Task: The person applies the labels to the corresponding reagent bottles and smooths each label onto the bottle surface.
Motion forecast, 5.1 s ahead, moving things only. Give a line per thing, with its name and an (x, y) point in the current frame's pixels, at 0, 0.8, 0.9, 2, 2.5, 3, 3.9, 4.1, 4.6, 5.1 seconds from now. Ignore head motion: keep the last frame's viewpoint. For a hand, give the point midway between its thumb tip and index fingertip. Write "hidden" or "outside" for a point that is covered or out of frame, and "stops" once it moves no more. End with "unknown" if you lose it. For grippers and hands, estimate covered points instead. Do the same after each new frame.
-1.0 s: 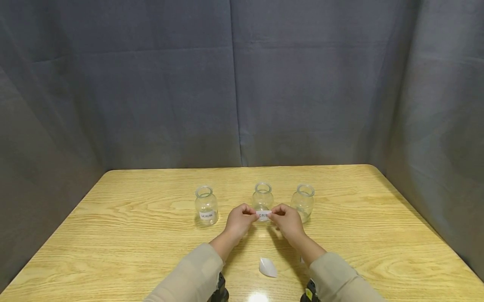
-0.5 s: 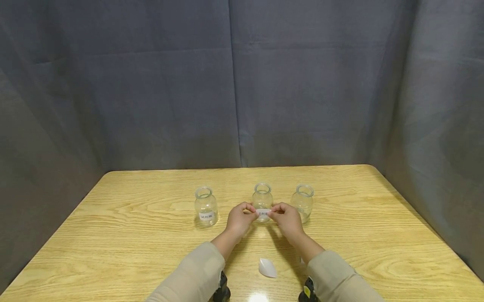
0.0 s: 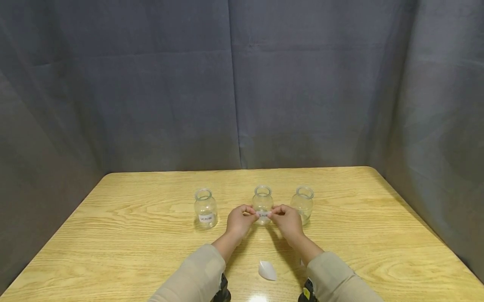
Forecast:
left hand: (257, 211) (256, 207) (257, 207) (255, 209) (254, 210) (255, 216) (288, 239) (292, 242) (300, 247) (302, 247)
right hand: (269, 211) (268, 205) (268, 205) (268, 207) (269, 209) (275, 215) (304, 232) (308, 236) (318, 248) (315, 250)

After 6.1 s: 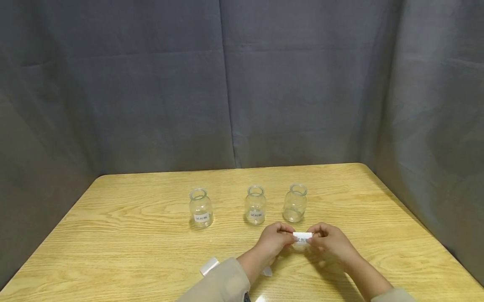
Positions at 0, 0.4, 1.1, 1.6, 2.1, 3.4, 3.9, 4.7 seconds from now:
white printed label: (302, 238) (300, 237) (300, 237) (300, 240) (299, 242) (290, 232) (289, 236) (293, 242)
right hand: (305, 232) (299, 233) (297, 230) (296, 233) (296, 235) (298, 226) (289, 230) (291, 233)

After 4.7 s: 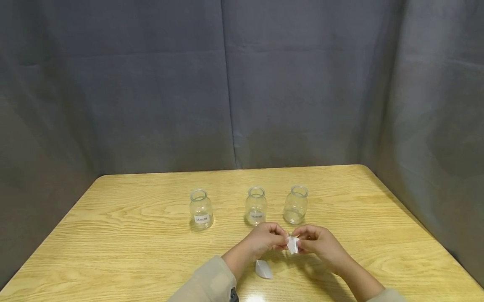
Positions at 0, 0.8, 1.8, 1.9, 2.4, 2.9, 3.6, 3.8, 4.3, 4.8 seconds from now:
white printed label: (294, 244) (303, 250) (314, 240) (314, 241) (307, 243) (303, 232) (299, 223) (298, 221) (298, 217) (298, 215)
white label backing paper: (290, 244) (294, 247) (304, 258) (302, 271) stops
left hand: (286, 235) (287, 237) (294, 247) (295, 247) (298, 234) (294, 224) (291, 217) (290, 215) (290, 213) (291, 211)
right hand: (292, 235) (303, 240) (312, 234) (311, 233) (304, 233) (305, 226) (302, 217) (301, 216) (301, 212) (301, 211)

